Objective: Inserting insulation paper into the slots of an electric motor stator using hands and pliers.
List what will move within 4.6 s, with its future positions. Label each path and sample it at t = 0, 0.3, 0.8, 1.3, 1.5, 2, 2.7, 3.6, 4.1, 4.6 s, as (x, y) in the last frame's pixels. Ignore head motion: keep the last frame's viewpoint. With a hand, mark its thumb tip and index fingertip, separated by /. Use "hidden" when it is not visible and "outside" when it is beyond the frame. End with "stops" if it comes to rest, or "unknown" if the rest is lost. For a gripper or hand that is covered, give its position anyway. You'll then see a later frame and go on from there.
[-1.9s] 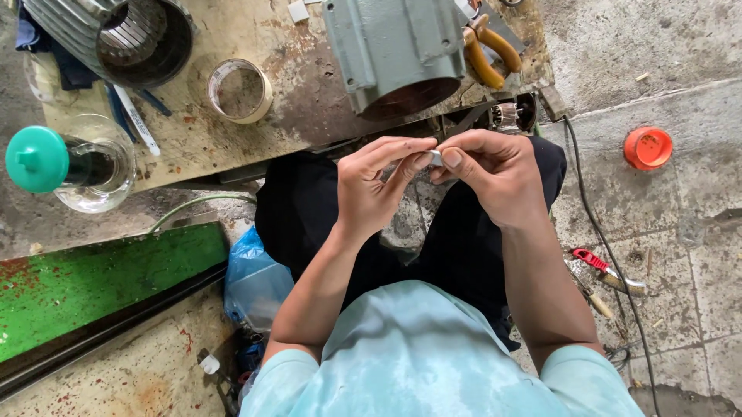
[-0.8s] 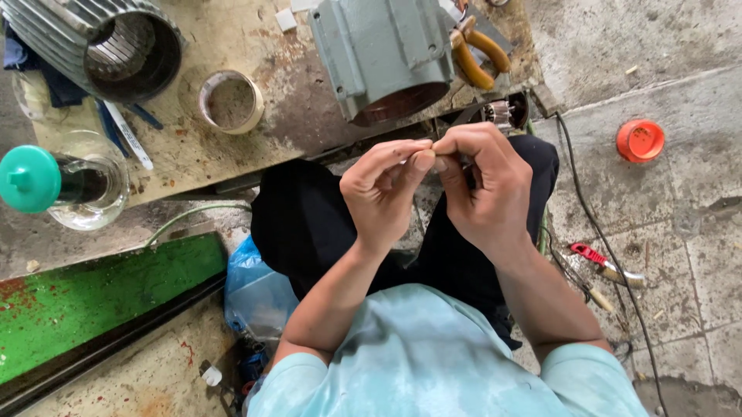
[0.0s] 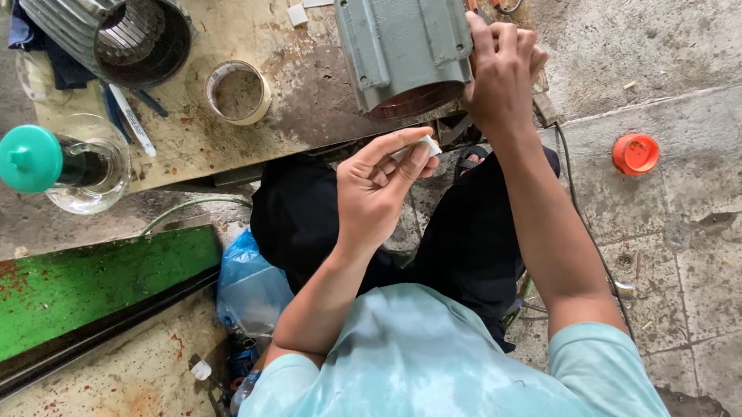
small white insulation paper piece: (430, 145) (433, 149) (436, 153) (403, 137) (444, 154) (452, 178) (449, 173) (439, 159) (434, 161) (414, 136)
yellow-handled pliers: (478, 52) (549, 83) (461, 180) (476, 161) (521, 150) (516, 164) (500, 185) (472, 178) (456, 179) (513, 52)
left hand: (424, 158)/(426, 134) (426, 162)/(426, 136) (433, 166)/(429, 143) (421, 153)/(418, 131) (442, 169)/(441, 147) (441, 176)/(448, 166) (440, 177)/(447, 164) (434, 164)/(433, 147) (433, 163)/(428, 146) (409, 154)/(406, 122)
right hand: (470, 53)/(475, 12) (517, 132)/(535, 94) (444, 203)/(441, 163) (452, 172)/(456, 128) (471, 160)/(465, 154) (454, 183)/(456, 179) (449, 166)/(456, 180) (448, 189)/(442, 184) (425, 183)/(442, 158) (513, 86)/(516, 35)

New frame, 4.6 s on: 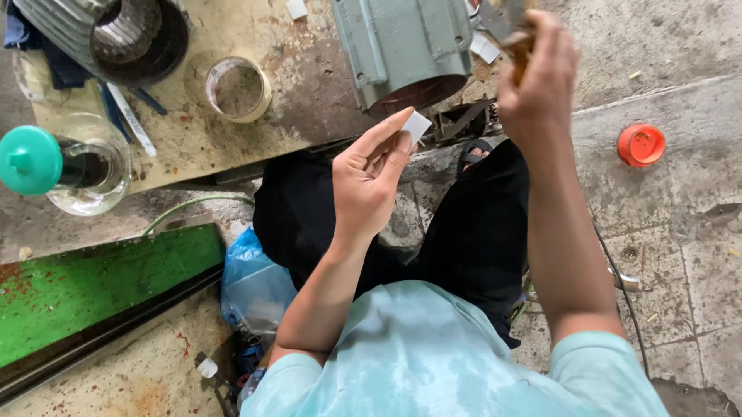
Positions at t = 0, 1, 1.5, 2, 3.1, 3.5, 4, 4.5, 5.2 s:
small white insulation paper piece: (415, 126) (445, 143) (437, 132) (432, 133) (427, 119) (427, 125) (427, 133) (427, 145) hidden
gray-green motor stator housing: (402, 46) (402, 46) (402, 46) (402, 46) (402, 46) (402, 46) (402, 46) (402, 46) (420, 17)
left hand: (411, 145)/(407, 112) (440, 149)/(442, 129) (428, 141)/(438, 129) (423, 137)/(424, 125) (431, 136)/(426, 120) (427, 136)/(437, 128) (422, 137)/(416, 111) (428, 150)/(424, 135) (425, 79)/outside
right hand: (517, 73)/(521, 19) (449, 141)/(452, 131) (437, 136)/(441, 126) (459, 131)/(452, 109) (433, 126)/(429, 116) (458, 132)/(435, 119) (417, 148)/(428, 132) (424, 155)/(431, 131) (407, 102)/(416, 88)

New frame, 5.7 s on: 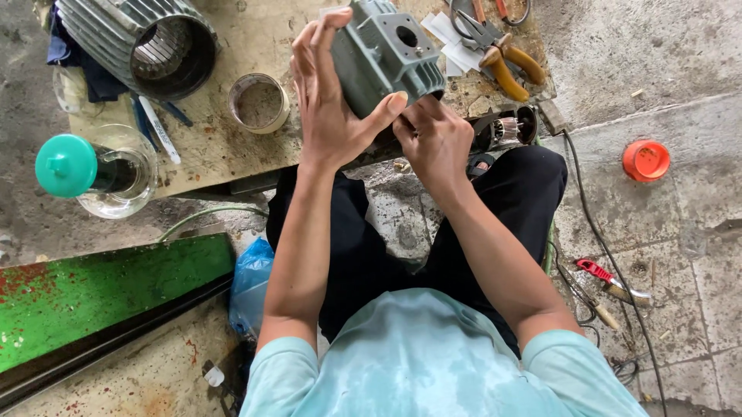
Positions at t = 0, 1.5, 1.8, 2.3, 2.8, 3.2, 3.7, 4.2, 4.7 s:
gray-green motor stator housing: (385, 56) (386, 57) (387, 57) (388, 58) (382, 71) (378, 71) (363, 63) stops
small white insulation paper piece: hidden hidden hidden hidden hidden hidden (444, 77) (450, 74) (475, 62)
left hand: (407, 95)/(346, 20) (418, 78)/(347, 15) (417, 79)/(349, 12) (414, 82)/(352, 11) (399, 92)/(349, 14) (371, 87)/(350, 14) (418, 165)/(428, 158) (466, 139)/(482, 120) (432, 132)/(433, 114)
right hand: (403, 119)/(405, 116) (393, 129)/(404, 115) (396, 117)/(412, 80) (402, 109)/(406, 100) (377, 129)/(391, 127) (456, 67)/(459, 56) (450, 80)/(451, 69) (461, 83)/(453, 61) (472, 61)/(475, 51)

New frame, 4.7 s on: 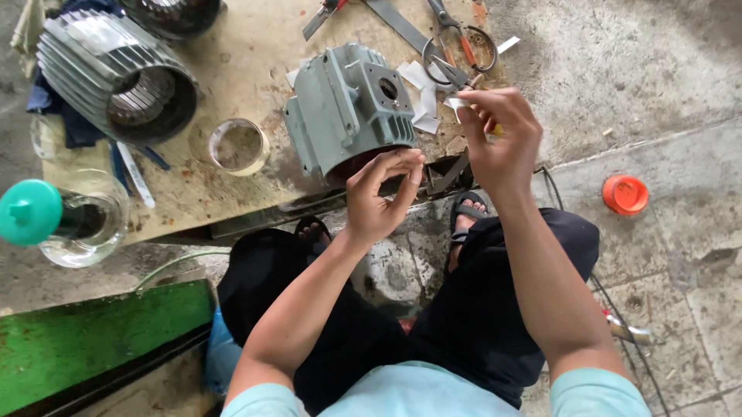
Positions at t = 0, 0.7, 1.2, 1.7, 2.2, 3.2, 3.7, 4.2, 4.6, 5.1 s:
yellow-handled pliers: (478, 98) (478, 98) (478, 98) (478, 98) (478, 98) (478, 98) (478, 98) (478, 98) (470, 88) (442, 175)
small white insulation paper piece: (457, 105) (408, 171) (407, 174) (402, 171) (406, 161) (398, 171) (397, 152) (389, 150) (382, 148) (389, 153)
left hand: (419, 168)/(420, 151) (398, 170)/(397, 161) (397, 170)/(399, 164) (397, 171)/(400, 166) (400, 160)/(406, 156) (395, 164)/(398, 166) (400, 162)/(396, 151) (381, 151)/(383, 145) (382, 160)/(378, 138) (388, 166)/(383, 144)
right hand: (454, 104)/(457, 96) (417, 168)/(416, 166) (414, 177)/(414, 171) (410, 167)/(407, 165) (414, 164)/(412, 155) (405, 166)/(406, 164) (407, 150)/(402, 147) (400, 151)/(394, 151) (452, 94)/(477, 60) (429, 202)/(416, 174)

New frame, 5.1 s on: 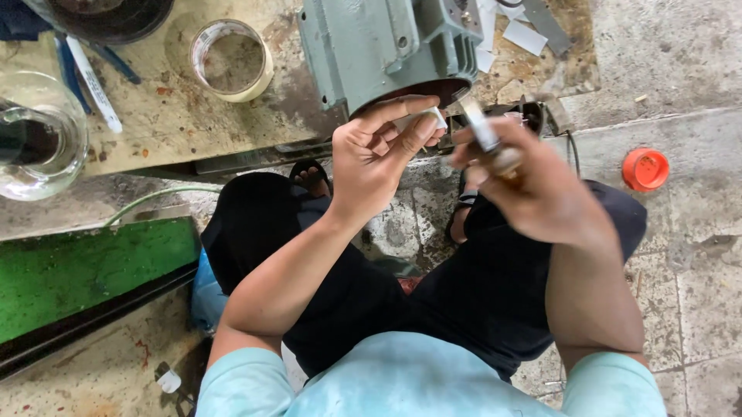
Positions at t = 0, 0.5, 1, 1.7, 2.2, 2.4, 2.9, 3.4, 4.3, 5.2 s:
yellow-handled pliers: (495, 151) (469, 153) (473, 147) (532, 132) (506, 150) (504, 158) (488, 155) (508, 147) (498, 144) (469, 150)
small white insulation paper piece: (436, 117) (433, 114) (436, 115) (471, 143) (462, 150) (465, 152) (453, 150) (458, 141) (452, 131) (435, 125)
left hand: (432, 135)/(429, 102) (431, 136)/(426, 109) (433, 132)/(434, 111) (460, 148)/(464, 127) (444, 146)/(458, 136) (448, 148)/(458, 141) (451, 145)/(458, 134) (451, 141)/(456, 133) (441, 127)/(446, 122) (432, 130)/(428, 112)
right hand: (472, 183)/(463, 146) (445, 169)/(446, 130) (450, 152)/(456, 123) (482, 149)/(495, 139) (460, 155)/(466, 152) (455, 158)/(473, 160) (466, 137)/(468, 143) (458, 139)/(468, 142) (465, 127)/(465, 133) (447, 164)/(450, 131)

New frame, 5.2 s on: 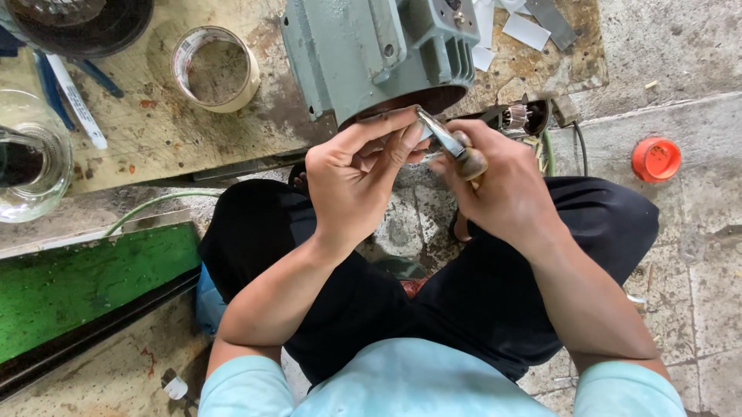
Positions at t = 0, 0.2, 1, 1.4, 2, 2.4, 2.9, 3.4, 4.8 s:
yellow-handled pliers: (460, 154) (471, 150) (531, 52) stops
small white insulation paper piece: (423, 130) (426, 128) (449, 171) (462, 135) (448, 136) (439, 138) (460, 131) hidden (453, 131)
left hand: (420, 135)/(415, 116) (419, 136)/(416, 112) (453, 153)/(460, 94) (456, 149)/(450, 124) (452, 144)/(459, 131) (435, 152)/(420, 129) (456, 149)/(452, 127) (453, 164)/(445, 138) (448, 153)/(447, 114)
right hand: (439, 166)/(442, 133) (446, 165)/(448, 120) (451, 168)/(462, 159) (466, 141)/(483, 128) (477, 132)/(473, 126) (447, 150)/(460, 132) (460, 136)/(474, 128) (465, 155)/(476, 131) (449, 165)/(459, 135)

